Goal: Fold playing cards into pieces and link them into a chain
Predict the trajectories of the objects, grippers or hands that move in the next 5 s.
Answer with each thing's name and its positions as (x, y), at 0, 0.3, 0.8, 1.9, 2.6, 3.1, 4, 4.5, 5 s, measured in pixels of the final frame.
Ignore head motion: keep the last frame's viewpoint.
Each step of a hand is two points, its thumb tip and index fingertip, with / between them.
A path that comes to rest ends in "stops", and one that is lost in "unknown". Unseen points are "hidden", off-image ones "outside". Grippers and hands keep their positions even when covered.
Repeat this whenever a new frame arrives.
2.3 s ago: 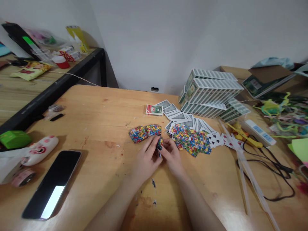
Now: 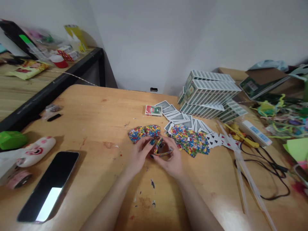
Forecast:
folded multicolored card piece: (162, 148) (162, 149) (159, 146) (159, 146) (159, 144) (158, 146) (155, 145) (157, 151) (157, 155)
left hand: (152, 143)/(155, 139) (157, 149)/(161, 144) (160, 155)/(160, 138) (156, 153)/(157, 138) (154, 151)/(157, 137) (153, 151)/(158, 138) (155, 151)/(155, 135) (156, 147)/(156, 145) (157, 145)/(156, 152)
right hand: (154, 156)/(160, 137) (154, 157)/(160, 136) (163, 149)/(163, 135) (163, 145)/(161, 137) (162, 145)/(160, 138) (161, 145)/(159, 144) (159, 148)/(156, 145) (160, 146)/(158, 153) (161, 147)/(162, 159)

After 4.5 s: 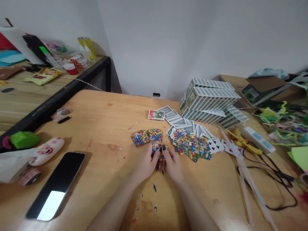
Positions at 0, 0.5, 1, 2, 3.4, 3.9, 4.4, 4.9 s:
folded multicolored card piece: (159, 155) (159, 158) (159, 158) (158, 145) (142, 139) hidden hidden hidden
ace of hearts playing card: hidden hidden hidden hidden (178, 139) (162, 146) (158, 143) (156, 140)
left hand: (158, 150)/(158, 148) (159, 148)/(159, 155) (158, 148)/(155, 159) (149, 144)/(150, 155) (144, 143)/(148, 138) (159, 149)/(160, 146) (156, 147)/(156, 145) (155, 146)/(152, 140)
right hand: (163, 149)/(161, 156) (163, 151)/(164, 163) (165, 151)/(164, 164) (168, 147)/(162, 145) (179, 146)/(177, 140) (176, 146)/(172, 140) (180, 147)/(178, 141) (190, 148)/(185, 151)

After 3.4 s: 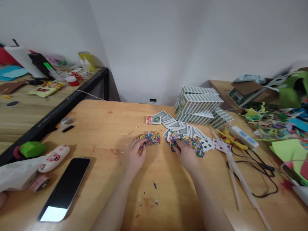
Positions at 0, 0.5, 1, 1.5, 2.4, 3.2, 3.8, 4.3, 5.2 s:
ace of hearts playing card: (174, 141) (160, 147) (156, 145) (154, 143) (156, 154) (156, 154) (157, 154) (157, 153) (160, 156)
king of hearts playing card: hidden hidden (176, 141) (174, 142) (159, 154) (158, 154) (158, 154) (158, 153) (161, 157)
left hand: (144, 146)/(147, 141) (157, 150)/(158, 148) (154, 149)/(154, 147) (154, 147)/(151, 143) (157, 151)/(155, 154) (155, 150)/(153, 151) (155, 150)/(155, 149) (155, 150)/(155, 149) (156, 151)/(157, 153)
right hand: (175, 147)/(174, 141) (172, 146)/(168, 142) (176, 147)/(174, 142) (184, 147)/(180, 151) (165, 153)/(164, 155) (163, 155)/(164, 155) (163, 155)/(163, 154) (163, 155)/(163, 154) (162, 158)/(162, 155)

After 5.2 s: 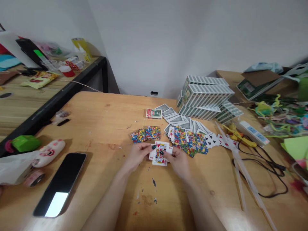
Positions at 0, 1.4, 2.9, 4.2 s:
left hand: (155, 147)/(156, 148) (156, 149)/(155, 152) (158, 150)/(157, 157) (151, 144)/(151, 152)

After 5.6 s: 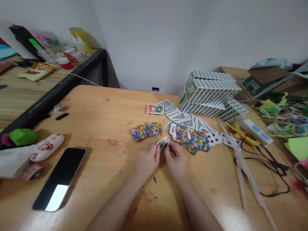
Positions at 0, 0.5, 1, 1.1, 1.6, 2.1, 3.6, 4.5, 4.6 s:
left hand: (158, 146)/(157, 151) (162, 150)/(159, 154) (164, 153)/(161, 156) (162, 151)/(160, 156) (155, 146)/(155, 154) (155, 146)/(155, 153) (158, 147)/(158, 152) (156, 141)/(157, 148) (158, 143)/(156, 152)
right hand: (166, 147)/(165, 141) (167, 147)/(165, 142) (170, 147)/(167, 145) (171, 145)/(168, 145) (165, 149)/(159, 148) (166, 149)/(160, 148) (168, 149)/(166, 149) (170, 148)/(167, 153) (172, 146)/(169, 155)

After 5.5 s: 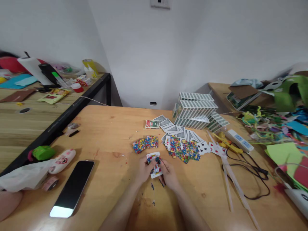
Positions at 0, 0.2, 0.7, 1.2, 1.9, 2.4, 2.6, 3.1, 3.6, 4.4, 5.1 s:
left hand: (157, 158)/(156, 161) (161, 161)/(160, 160) (159, 156)/(157, 159) (156, 160)/(157, 159) (153, 159)/(156, 159) (153, 159)/(156, 157) (156, 159)/(158, 157) (157, 163)/(162, 160) (156, 165)/(161, 161) (156, 163)/(161, 161) (157, 161)/(159, 159)
right hand: (159, 161)/(157, 168) (157, 163)/(154, 166) (156, 163)/(155, 170) (163, 161)/(159, 160) (161, 163)/(156, 163) (164, 165)/(159, 160) (164, 162)/(160, 160) stops

